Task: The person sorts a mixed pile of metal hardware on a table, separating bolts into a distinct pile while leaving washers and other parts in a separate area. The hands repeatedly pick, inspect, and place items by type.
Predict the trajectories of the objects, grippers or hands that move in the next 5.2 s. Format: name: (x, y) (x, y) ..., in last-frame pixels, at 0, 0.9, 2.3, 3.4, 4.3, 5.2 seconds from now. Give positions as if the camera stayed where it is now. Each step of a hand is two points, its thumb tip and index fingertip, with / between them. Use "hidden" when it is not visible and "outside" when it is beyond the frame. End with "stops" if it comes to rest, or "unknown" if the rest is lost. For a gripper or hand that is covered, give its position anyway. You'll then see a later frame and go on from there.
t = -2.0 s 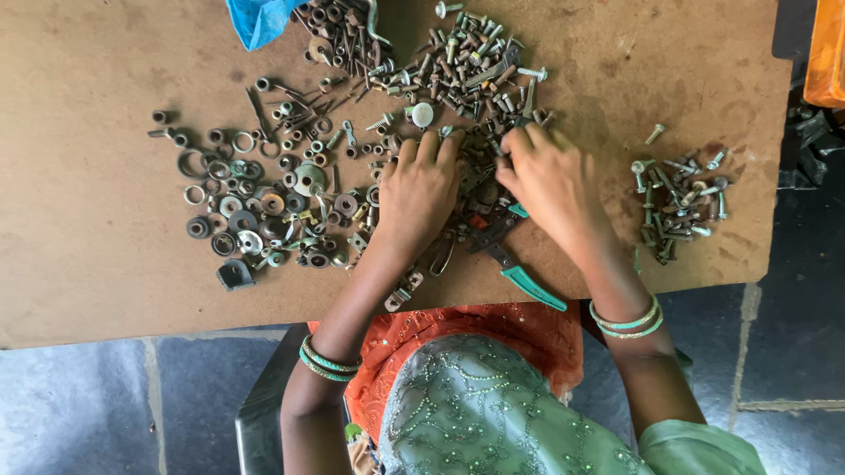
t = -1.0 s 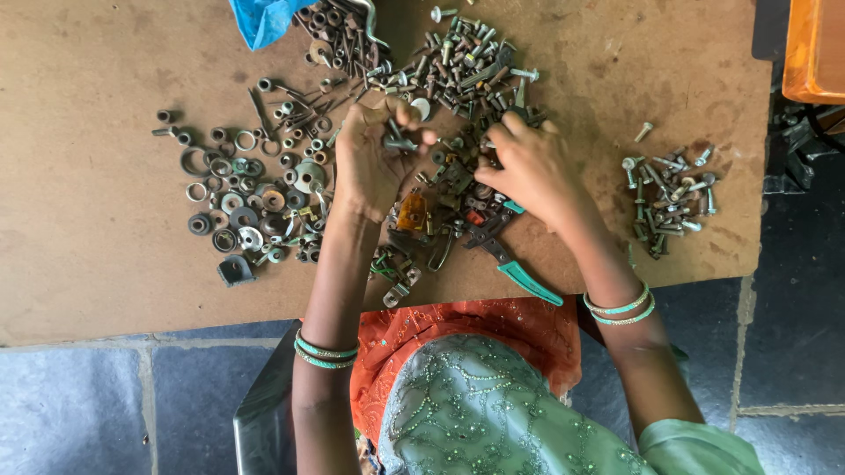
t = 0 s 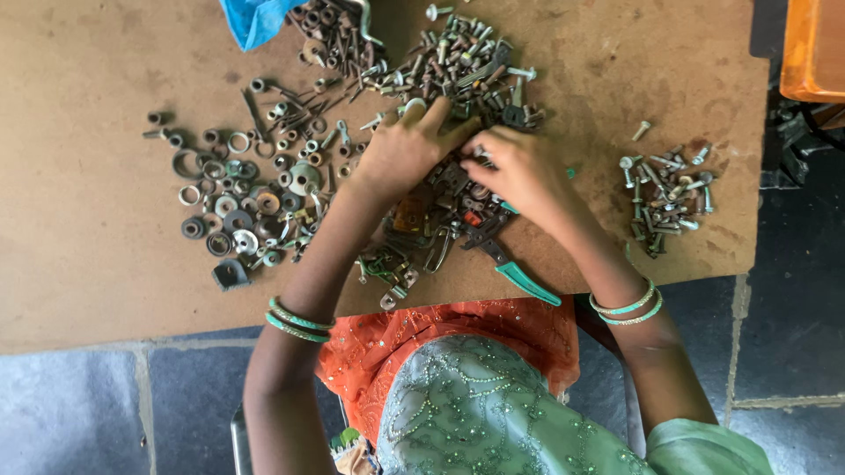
handful of dark bolts: hidden hidden hidden (428, 124) (386, 141) hidden
handful of steel bolts: (481, 156) (547, 123) (541, 101) (588, 119) (505, 134) (579, 124)
left hand: (427, 131)/(480, 118) (462, 145)/(452, 127) (357, 95)/(380, 100) (452, 131)/(447, 127) (377, 86)/(398, 90) (496, 193)/(477, 185)
right hand: (466, 164)/(472, 151) (560, 97)/(543, 105) (500, 114)/(501, 112) (572, 108)/(568, 111) (490, 149)/(491, 148) (554, 128)/(534, 120)

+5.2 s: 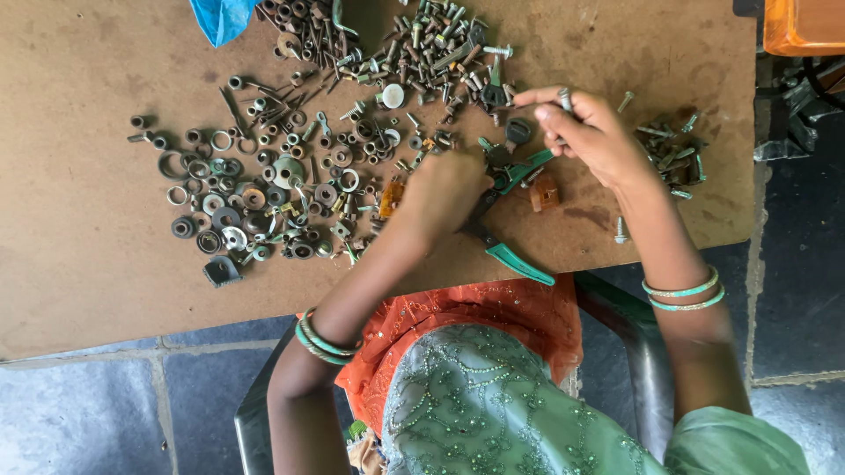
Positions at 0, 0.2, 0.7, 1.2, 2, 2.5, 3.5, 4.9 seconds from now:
handful of dark bolts: hidden hidden hidden (353, 179) (368, 154) (349, 149) (312, 139) hidden
handful of steel bolts: (565, 106) (565, 105) (581, 93) (534, 94) (584, 81) (538, 84) (503, 85) (599, 74)
left hand: (487, 182)/(467, 175) (468, 185)/(474, 188) (410, 163)/(415, 159) (315, 131)/(339, 153) (404, 127)/(413, 128) (515, 124)/(486, 122) (279, 100)/(298, 114) (477, 93)/(478, 90)
right hand: (540, 111)/(520, 105) (543, 108)/(522, 105) (599, 50)/(575, 71) (509, 101)/(521, 90) (556, 69)/(551, 86) (516, 92)/(526, 84) (478, 88)/(480, 80) (615, 48)/(604, 71)

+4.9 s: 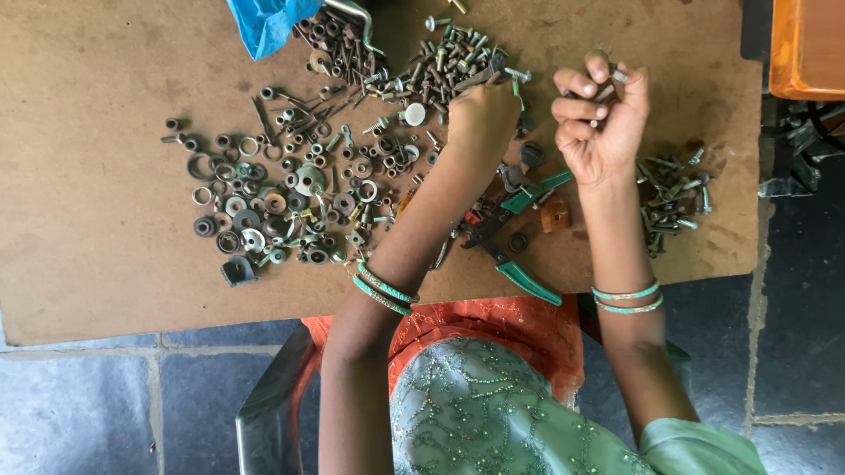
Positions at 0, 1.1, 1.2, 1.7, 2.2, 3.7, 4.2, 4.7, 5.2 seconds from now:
handful of dark bolts: hidden (382, 118) hidden hidden hidden (384, 79) (375, 100) (382, 92) (377, 102)
handful of steel bolts: (605, 95) (467, 86) (474, 82) (502, 70) (565, 61) (543, 8) (591, 59) (673, 124) (716, 95)
left hand: (488, 109)/(489, 107) (407, 104)/(410, 86) (414, 105)/(416, 80) (437, 79)/(436, 62) (457, 92)/(463, 78) (343, 15)/(414, 31) (362, 59)/(387, 75) (369, 26)/(386, 67) (364, 41)/(384, 64)
right hand: (621, 71)/(610, 93) (465, 94)/(463, 76) (464, 88)/(466, 72) (492, 74)/(493, 60) (551, 52)/(541, 51) (505, 5)/outside (595, 15)/(584, 42) (661, 127)/(667, 106) (736, 61)/(718, 74)

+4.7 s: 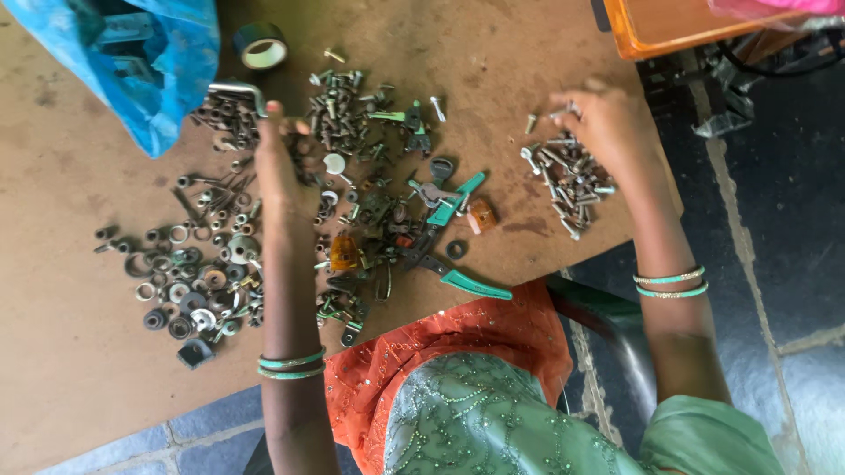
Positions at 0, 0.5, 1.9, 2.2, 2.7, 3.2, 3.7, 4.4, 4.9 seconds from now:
handful of dark bolts: (301, 156) (299, 166) (252, 190) (250, 197) (241, 203) (232, 209) (223, 215) (263, 221) (268, 220)
handful of steel bolts: (568, 111) (589, 78) (412, 122) (422, 117) (440, 109) (387, 128) (408, 105) (323, 159) (332, 157)
left hand: (272, 104)/(299, 134) (270, 118)/(296, 132) (224, 171)/(250, 172) (212, 155)/(240, 184) (371, 166)/(364, 155) (365, 174)/(357, 167) (183, 198)/(209, 198) (226, 194)/(251, 178) (231, 189)/(253, 178)
right hand: (559, 116)/(558, 98) (594, 47)/(583, 61) (389, 142)/(387, 134) (378, 160)/(372, 143) (450, 63)/(433, 96) (381, 145)/(384, 132) (395, 82)/(396, 92) (318, 169)/(313, 155) (317, 167)/(311, 157)

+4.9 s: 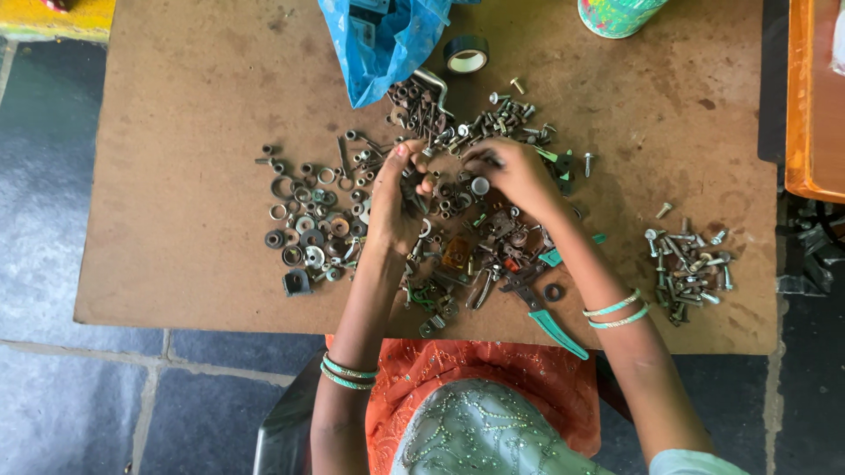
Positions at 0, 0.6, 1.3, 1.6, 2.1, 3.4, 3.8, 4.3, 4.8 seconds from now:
handful of dark bolts: (413, 185) (388, 178) (415, 176) hidden hidden (648, 252) (650, 260) hidden hidden
handful of steel bolts: (483, 161) (474, 177) (529, 151) (523, 145) hidden (664, 262) (673, 268) hidden hidden
left hand: (402, 147)/(420, 147) (376, 145)/(385, 140) (419, 140)/(429, 141) (466, 142)/(458, 132) (448, 149)/(450, 140) (657, 257)/(658, 242) (653, 274)/(665, 254) (633, 234)/(633, 239) (624, 225)/(615, 220)
right hand: (468, 163)/(465, 154) (458, 186)/(462, 175) (531, 114)/(518, 135) (498, 148)/(495, 144) (506, 155)/(502, 137) (650, 271)/(663, 256) (657, 272)/(669, 248) (691, 271)/(684, 259) (692, 257)/(679, 254)

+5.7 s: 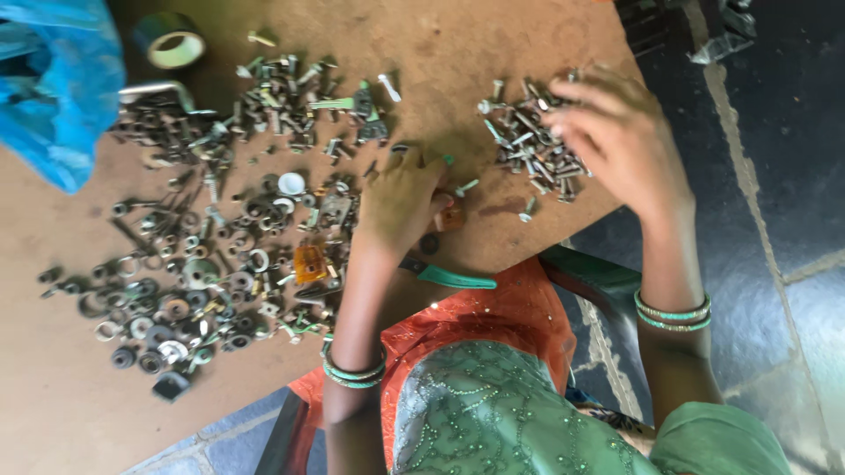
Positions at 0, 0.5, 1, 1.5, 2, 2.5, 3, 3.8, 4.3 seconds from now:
left hand: (448, 201)/(441, 174) (435, 207)/(430, 184) (343, 224)/(351, 210) (325, 266)/(326, 237) (331, 275)/(334, 259) (328, 296)/(327, 289) (310, 321)/(310, 313) (283, 321)/(283, 315) (304, 321)/(303, 317)
right hand: (556, 132)/(552, 124) (519, 174)/(515, 158) (446, 214)/(446, 187) (525, 186)/(516, 162) (502, 171)/(490, 150) (585, 142)/(611, 107) (494, 161)/(493, 146) (519, 178)/(528, 153) (526, 162)/(520, 149)

